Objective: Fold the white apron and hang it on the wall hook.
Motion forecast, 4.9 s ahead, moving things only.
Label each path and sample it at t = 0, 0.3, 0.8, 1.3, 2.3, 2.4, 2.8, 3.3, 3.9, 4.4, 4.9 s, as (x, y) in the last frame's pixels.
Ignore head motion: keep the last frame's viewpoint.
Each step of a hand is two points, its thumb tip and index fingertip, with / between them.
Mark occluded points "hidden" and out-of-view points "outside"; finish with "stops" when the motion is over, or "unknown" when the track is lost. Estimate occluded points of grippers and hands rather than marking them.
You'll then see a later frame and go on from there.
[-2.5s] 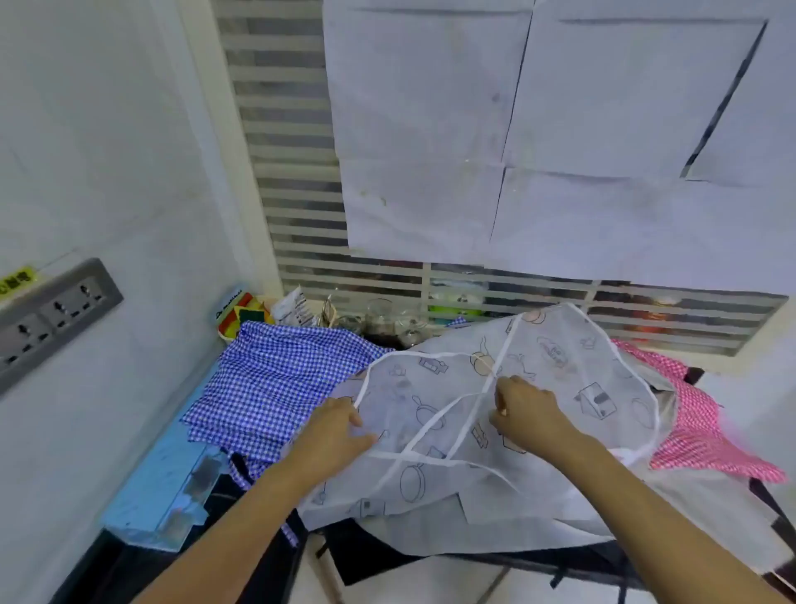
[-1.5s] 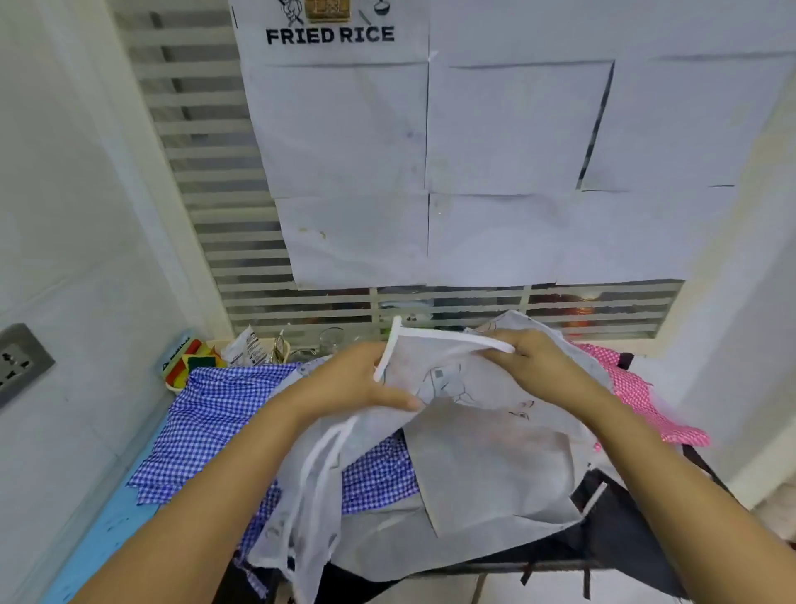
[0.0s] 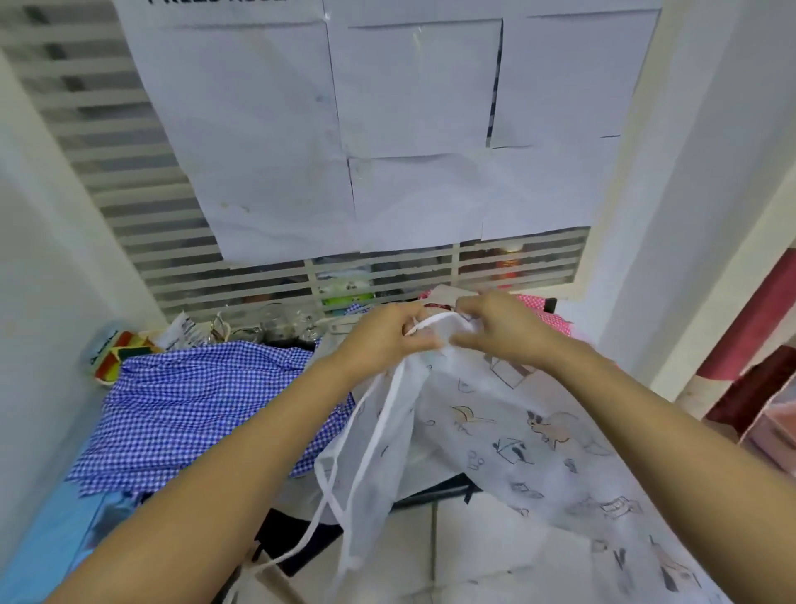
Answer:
white cartoon-print apron: (510, 430) (502, 432) (485, 430) (412, 477) (332, 415) (330, 413) (301, 396) (383, 399) (426, 387) (429, 361) (451, 393)
left hand: (445, 341)/(433, 341) (393, 380)/(402, 356) (300, 319)/(275, 326) (353, 406)/(358, 384) (278, 333)/(300, 306) (276, 333)/(298, 309) (204, 326)/(221, 316) (269, 295)/(277, 292) (355, 318)/(354, 322) (356, 300)/(359, 281) (373, 398)/(352, 359)
right hand: (449, 338)/(465, 334) (430, 288)/(438, 288) (467, 306)/(471, 316) (383, 421)/(382, 398) (376, 383)/(394, 366) (360, 394)/(371, 388) (377, 351)/(371, 368) (476, 259)/(470, 274) (451, 306)/(449, 310) (436, 256)/(443, 267) (399, 388)/(395, 361)

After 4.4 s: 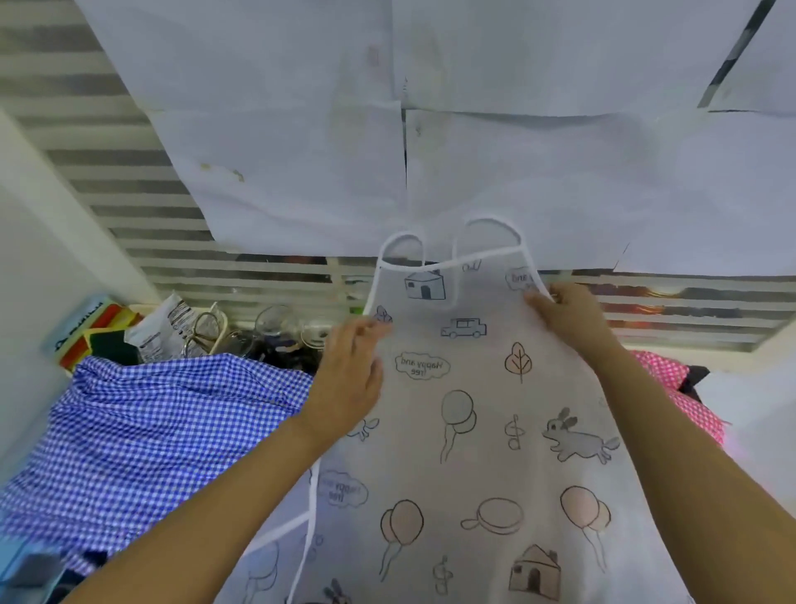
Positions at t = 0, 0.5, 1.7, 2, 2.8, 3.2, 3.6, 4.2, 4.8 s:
white cartoon-print apron: (473, 486) (497, 539) (448, 544) (443, 547) outside outside outside outside outside
left hand: (377, 355)/(388, 324) (381, 488)/(367, 413) outside/(355, 559) outside/(360, 561) outside/(369, 584) outside outside outside outside
right hand: (528, 292)/(536, 309) (415, 509)/(419, 461) outside outside outside outside outside outside outside

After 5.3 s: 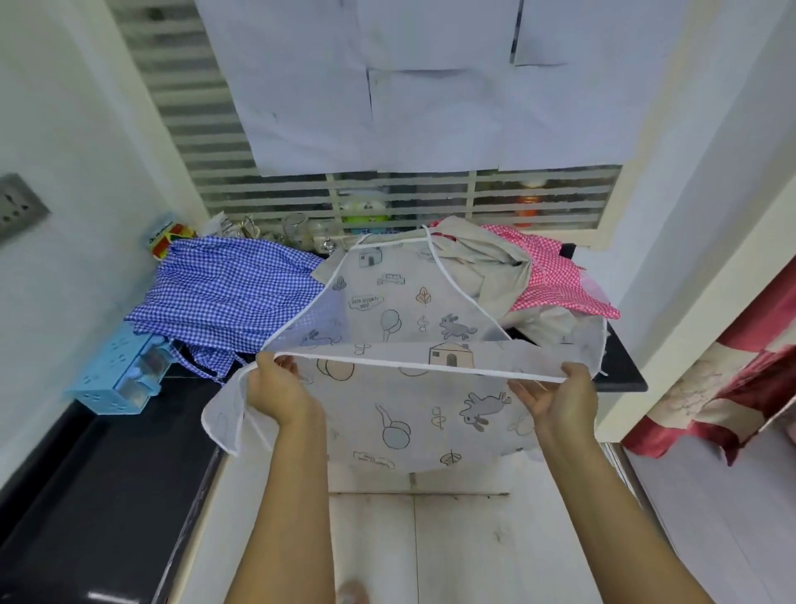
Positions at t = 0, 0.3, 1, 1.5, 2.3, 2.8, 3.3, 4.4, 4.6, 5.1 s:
white cartoon-print apron: (404, 367) (394, 340) (389, 314) (380, 315) (389, 319) (386, 285) (408, 318) (412, 327) (414, 324) (424, 291)
left hand: (273, 354)/(282, 354) (269, 294)/(277, 318) (341, 258)/(326, 255) (428, 320)/(411, 292) (442, 369)/(420, 326) (363, 355)/(367, 304) (436, 414)/(439, 359) (346, 403)/(357, 405) (349, 399)/(348, 394) (262, 375)/(266, 372)
right hand: (556, 365)/(545, 359) (541, 288)/(532, 286) (424, 259)/(448, 231) (444, 273)/(448, 259) (487, 386)/(488, 387) (528, 242)/(521, 238) (592, 336)/(606, 332) (469, 374)/(483, 379) (468, 384)/(458, 411) (522, 316)/(509, 310)

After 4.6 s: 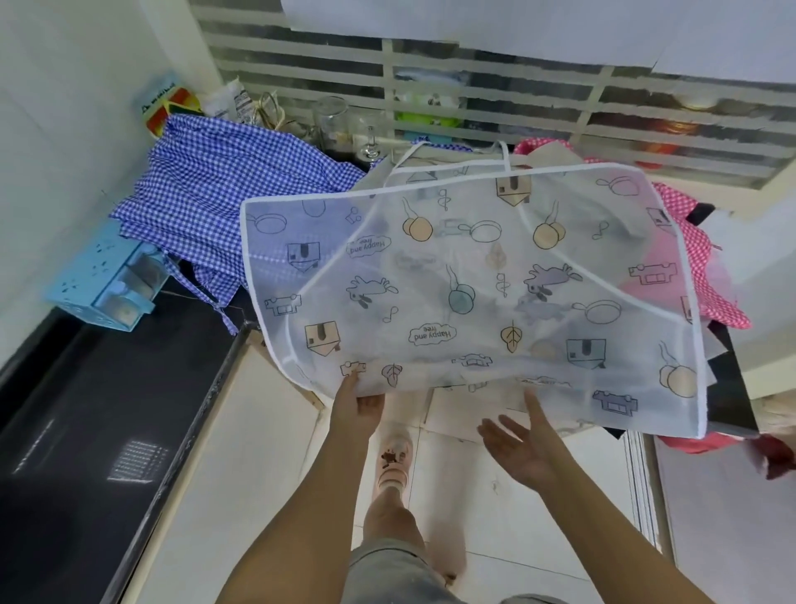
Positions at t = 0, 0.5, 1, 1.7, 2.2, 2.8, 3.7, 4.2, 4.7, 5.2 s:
white cartoon-print apron: (466, 293) (493, 259) (484, 290) (487, 282) (486, 275) (491, 284) (476, 294) (470, 289) (459, 318) (459, 313)
left hand: (367, 369)/(367, 362) (262, 330)/(268, 325) (299, 332)/(304, 332) (363, 325)/(358, 337) (285, 314)/(234, 273) (279, 271)/(278, 277) (254, 262)/(256, 277) (223, 271)/(217, 285) (194, 348)/(199, 345) (376, 351)/(346, 289)
right hand: (520, 389)/(498, 416) (628, 324)/(609, 308) (531, 376)/(517, 394) (450, 359)/(446, 355) (458, 307)/(454, 307) (443, 368)/(447, 316) (491, 398)/(494, 366) (498, 378)/(506, 380) (498, 385)/(495, 333) (504, 301)/(518, 277)

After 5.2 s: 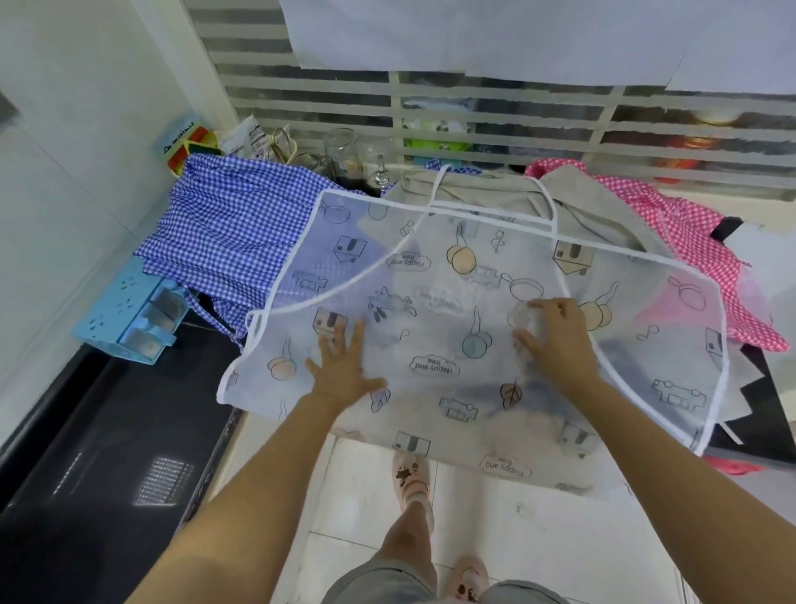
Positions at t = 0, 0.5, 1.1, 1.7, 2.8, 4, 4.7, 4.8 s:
white cartoon-print apron: (473, 342) (461, 335) (475, 323) (477, 313) (497, 251) (494, 256) (489, 279) (486, 283)
left hand: (389, 382)/(358, 320) (384, 287)/(376, 286) (429, 235)/(423, 209) (448, 231)/(433, 226) (501, 263)/(483, 207) (492, 344)/(500, 299) (397, 408)/(416, 356) (396, 398)/(410, 349)
right hand: (518, 330)/(532, 304) (503, 268)/(517, 235) (532, 247)/(540, 241) (537, 252)/(546, 248) (550, 233)/(557, 198) (538, 378)/(521, 332) (521, 381)/(512, 368) (525, 413)/(510, 380)

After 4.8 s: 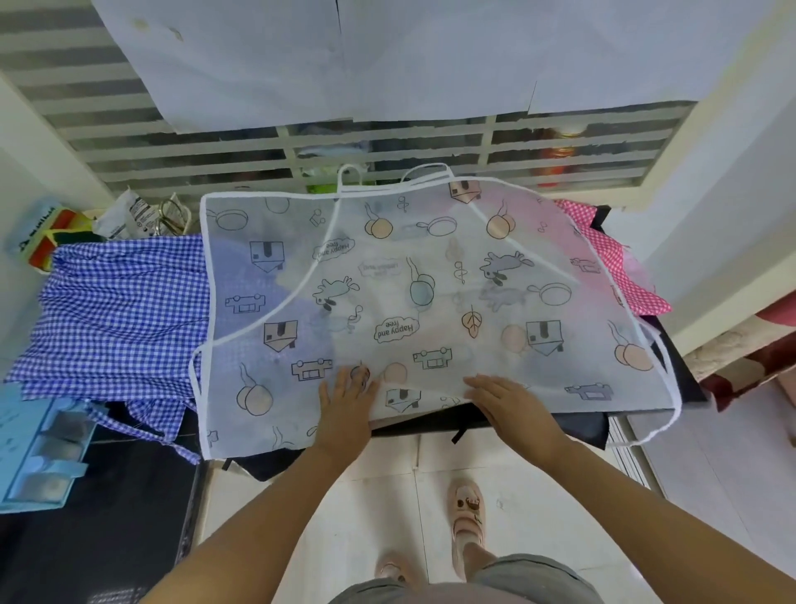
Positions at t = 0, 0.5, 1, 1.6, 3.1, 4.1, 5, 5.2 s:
white cartoon-print apron: (423, 311) (414, 335) (410, 353) (429, 319) (423, 316) (417, 318) (406, 324) (401, 319)
left hand: (364, 450)/(366, 394) (276, 434)/(300, 409) (216, 356)/(215, 355) (259, 270)/(254, 271) (280, 338)/(290, 372) (387, 341)/(362, 307) (462, 297)/(442, 258) (456, 291)/(432, 251)
right hand: (490, 427)/(469, 401) (520, 424)/(488, 404) (564, 332)/(560, 346) (525, 278)/(523, 276) (450, 380)/(398, 329) (462, 378)/(401, 334) (590, 321)/(605, 355) (587, 324)/(643, 329)

